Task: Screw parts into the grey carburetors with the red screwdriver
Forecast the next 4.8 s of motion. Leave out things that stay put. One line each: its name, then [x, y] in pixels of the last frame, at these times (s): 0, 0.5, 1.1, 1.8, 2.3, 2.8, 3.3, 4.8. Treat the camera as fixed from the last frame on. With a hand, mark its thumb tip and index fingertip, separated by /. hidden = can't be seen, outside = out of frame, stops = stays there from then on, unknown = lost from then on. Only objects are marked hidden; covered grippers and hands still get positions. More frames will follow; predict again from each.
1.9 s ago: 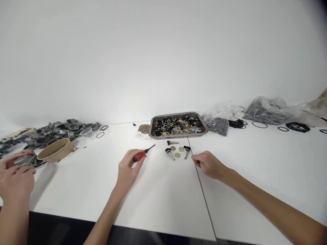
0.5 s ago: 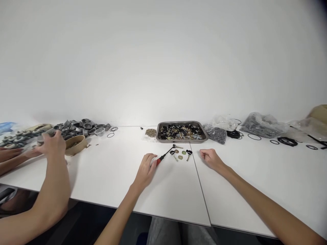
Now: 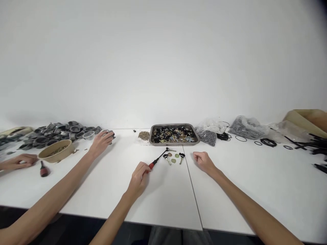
grey carburetor: [109, 136] [109, 136] [111, 137] [112, 138] [163, 168] [179, 182] [178, 181] [177, 179]
brass shaft with black lever: [170, 150] [170, 150] [170, 150] [170, 150] [170, 150] [170, 151] [172, 151] [154, 179]
left hand: [145, 171]/[150, 175] [143, 171]/[148, 174] [122, 136]/[123, 134] [116, 138]/[111, 134] [159, 157]/[158, 152] [170, 153]/[170, 150] [169, 151]/[170, 152] [157, 182]/[155, 174]
right hand: [199, 160]/[200, 162] [200, 160]/[201, 160] [201, 156]/[201, 157] [192, 149]/[192, 147] [183, 165]/[179, 153] [177, 187]/[178, 179] [180, 149]/[180, 154] [181, 190]/[164, 165]

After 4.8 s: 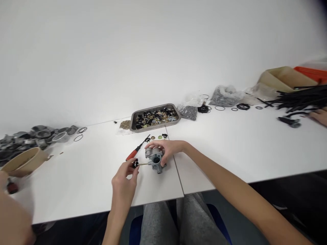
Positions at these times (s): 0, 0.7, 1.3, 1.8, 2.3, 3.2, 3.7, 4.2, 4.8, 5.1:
red screwdriver: [137, 150] [137, 150] [137, 150] [137, 150] [137, 150] [135, 151] [103, 127] [108, 132] stops
brass shaft with black lever: [139, 164] [147, 163] stops
round brass valve plate: hidden hidden hidden hidden hidden hidden hidden hidden [153, 142] [151, 154]
left hand: [138, 166]/[136, 159] [143, 164]/[144, 161] [143, 164]/[145, 164] [143, 164]/[145, 164] [142, 164]/[143, 164] [136, 153]/[134, 153] [101, 126]/[101, 127] [107, 131]/[106, 132] stops
right hand: [162, 168]/[144, 149] [159, 168]/[143, 148] [158, 168]/[143, 149] [158, 169]/[143, 149] [158, 169]/[143, 150] [156, 144]/[150, 139] [157, 141]/[157, 141] [157, 143]/[158, 143] [153, 142]/[152, 140] [153, 154]/[148, 151]

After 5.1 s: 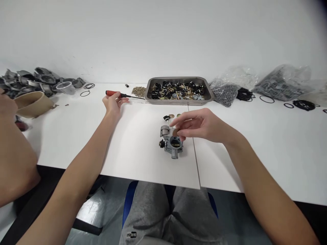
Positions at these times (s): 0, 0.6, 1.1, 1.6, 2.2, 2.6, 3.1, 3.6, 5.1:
red screwdriver: [120, 95] [121, 95] [121, 95] [117, 92] [135, 92] [149, 98] [148, 97] [148, 96] [145, 92]
round brass valve plate: [175, 133] [177, 142] stops
left hand: [120, 92]/[116, 94] [120, 94]/[117, 94] [120, 94]/[117, 95] [116, 90]/[115, 92] [132, 90]/[134, 90] [146, 96]/[149, 97] [145, 96]/[148, 97] [146, 95]/[149, 96] [144, 90]/[145, 94]
right hand: [180, 135]/[172, 128] [178, 143]/[176, 141] [174, 139]/[166, 133] [173, 120]/[171, 122] [177, 114]/[177, 109] [178, 115]/[180, 106] [184, 108]/[186, 105] [186, 106]/[187, 103] [199, 94]/[193, 94]

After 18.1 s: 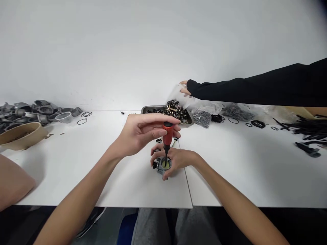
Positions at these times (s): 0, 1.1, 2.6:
left hand: [170, 134]/[180, 123] [172, 133]/[180, 124] [167, 137]/[173, 122]

